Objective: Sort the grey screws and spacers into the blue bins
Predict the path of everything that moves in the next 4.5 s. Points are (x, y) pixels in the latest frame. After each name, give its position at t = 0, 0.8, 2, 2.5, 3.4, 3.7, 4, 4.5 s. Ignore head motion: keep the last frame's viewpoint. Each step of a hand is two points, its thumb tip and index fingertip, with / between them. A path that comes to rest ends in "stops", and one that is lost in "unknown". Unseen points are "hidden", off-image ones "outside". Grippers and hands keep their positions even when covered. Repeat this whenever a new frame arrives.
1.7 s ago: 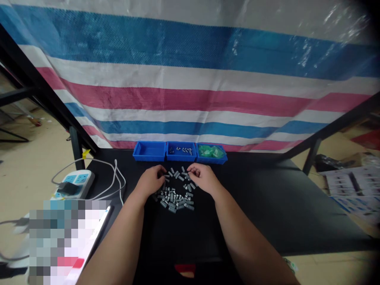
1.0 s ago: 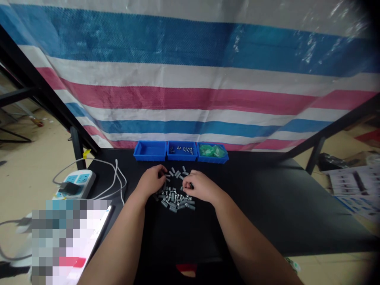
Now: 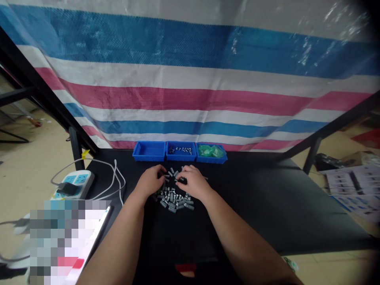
grey metal spacer: (181, 178) (181, 178) hidden (177, 175) (143, 149) stops
grey metal spacer: (176, 174) (176, 174) (176, 174) (176, 174) (176, 174) (176, 174) (177, 172) (166, 164)
right hand: (177, 183)/(177, 181) (187, 184)/(188, 184) (181, 176)/(180, 173) (176, 176)/(177, 176) (179, 177)/(178, 177) (178, 180)/(176, 179) (180, 172)/(177, 171) (171, 178)/(169, 158)

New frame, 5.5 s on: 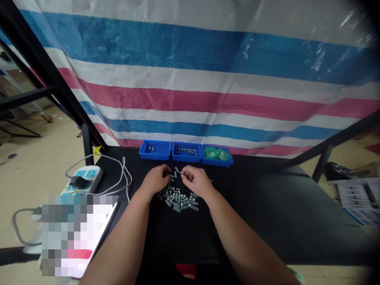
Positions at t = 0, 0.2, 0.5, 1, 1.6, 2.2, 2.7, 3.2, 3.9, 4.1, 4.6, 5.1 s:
grey metal spacer: (181, 173) (183, 178) (169, 147) (160, 148) (160, 148) (160, 148) (160, 148) (160, 148) (160, 148) hidden hidden hidden
grey metal spacer: (176, 169) (176, 169) (177, 171) (177, 173) (177, 175) (182, 177) (133, 169) (142, 158) (155, 143) hidden hidden hidden
left hand: (166, 177)/(171, 173) (167, 177)/(171, 173) (166, 177)/(171, 173) (167, 177)/(171, 173) (166, 178)/(171, 173) (166, 178)/(171, 173) (167, 178)/(171, 173) (140, 170)/(141, 165) (157, 150)/(155, 140) (158, 157)/(159, 152) (153, 195)/(155, 194) (142, 175)/(145, 167)
right hand: (183, 176)/(182, 176) (181, 179)/(180, 180) (175, 178)/(172, 161) (179, 177)/(174, 171) (179, 177)/(179, 177) (181, 177)/(178, 178) (178, 180)/(171, 174) (182, 178)/(180, 176) (184, 179)/(182, 176) (187, 179)/(186, 179) (175, 159)/(176, 158) (193, 175)/(193, 176)

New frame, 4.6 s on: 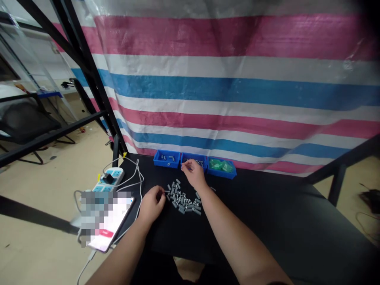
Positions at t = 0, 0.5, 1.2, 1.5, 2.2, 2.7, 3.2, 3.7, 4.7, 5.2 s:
left hand: (163, 195)/(164, 194) (155, 179)/(158, 172) (166, 159)/(166, 156) (169, 173)/(169, 173) (166, 175)/(167, 173) (167, 167)/(164, 159) (168, 168)/(166, 162) (169, 171)/(166, 158) (171, 190)/(172, 185) (170, 197)/(170, 195)
right hand: (182, 166)/(184, 166) (197, 182)/(197, 182) (212, 192)/(208, 188) (208, 183)/(209, 180) (185, 169)/(184, 168) (203, 191)/(202, 185) (204, 190)/(203, 187) (205, 182)/(203, 179) (203, 182)/(201, 181) (204, 189)/(204, 184)

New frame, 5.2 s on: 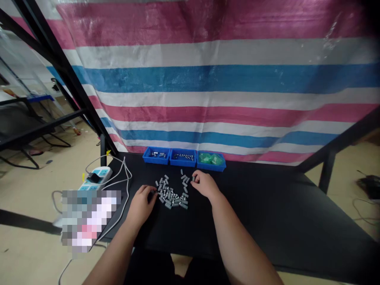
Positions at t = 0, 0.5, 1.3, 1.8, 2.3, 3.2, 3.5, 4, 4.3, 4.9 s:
left hand: (156, 193)/(157, 190) (153, 185)/(154, 183) (156, 164)/(156, 162) (159, 181)/(159, 181) (167, 171)/(167, 171) (162, 177)/(164, 175) (163, 179)/(164, 177) (159, 163)/(158, 165) (156, 155)/(154, 153) (156, 162)/(155, 155)
right hand: (193, 182)/(192, 178) (190, 173)/(192, 174) (190, 175)/(191, 176) (170, 159)/(171, 155) (175, 171)/(175, 168) (182, 167)/(182, 165) (181, 173)/(181, 169) (183, 172)/(180, 168) (182, 172)/(181, 171) (175, 169)/(177, 170)

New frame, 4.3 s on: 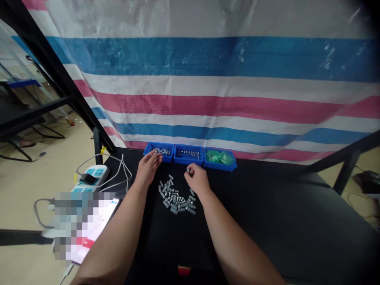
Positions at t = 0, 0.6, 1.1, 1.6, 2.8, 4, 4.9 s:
blue plastic bin: (159, 152) (159, 152) (159, 152) (159, 152) (153, 154) (172, 157) (169, 154)
left hand: (158, 153)/(156, 151) (159, 160)/(157, 153) (161, 165)/(158, 153) (161, 166)/(157, 152) (155, 162)/(147, 155) (170, 170)/(164, 161) (166, 166)/(160, 159)
right hand: (188, 172)/(187, 170) (181, 170)/(182, 171) (180, 172)/(178, 170) (199, 184)/(194, 178) (198, 166)/(199, 166) (195, 177)/(192, 175) (193, 174)/(190, 169)

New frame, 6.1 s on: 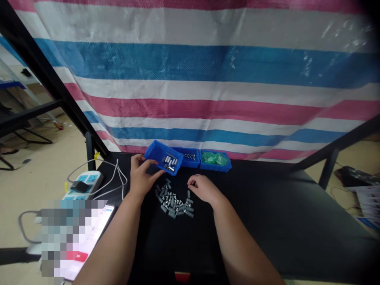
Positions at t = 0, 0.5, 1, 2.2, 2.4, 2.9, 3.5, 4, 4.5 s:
blue plastic bin: (164, 158) (175, 166) (163, 156) (160, 155) (159, 155) (167, 160) (160, 156) stops
grey metal spacer: hidden hidden hidden (192, 200) (192, 200) (200, 166) hidden hidden hidden
grey metal spacer: hidden (190, 209) (190, 209) (190, 209) (190, 209) (190, 209) (190, 209) (190, 201) (188, 195)
left hand: (163, 169)/(156, 162) (170, 178)/(166, 170) (163, 169)/(155, 162) (160, 166)/(152, 161) (161, 167)/(152, 162) (167, 172)/(159, 166) (162, 167)/(154, 163) stops
right hand: (191, 185)/(188, 186) (189, 171)/(189, 167) (189, 194)/(188, 193) (189, 196)/(188, 195) (190, 195)/(188, 190) (203, 165)/(201, 163) (187, 192)/(190, 192) (194, 208)/(189, 203) (190, 201)/(187, 197)

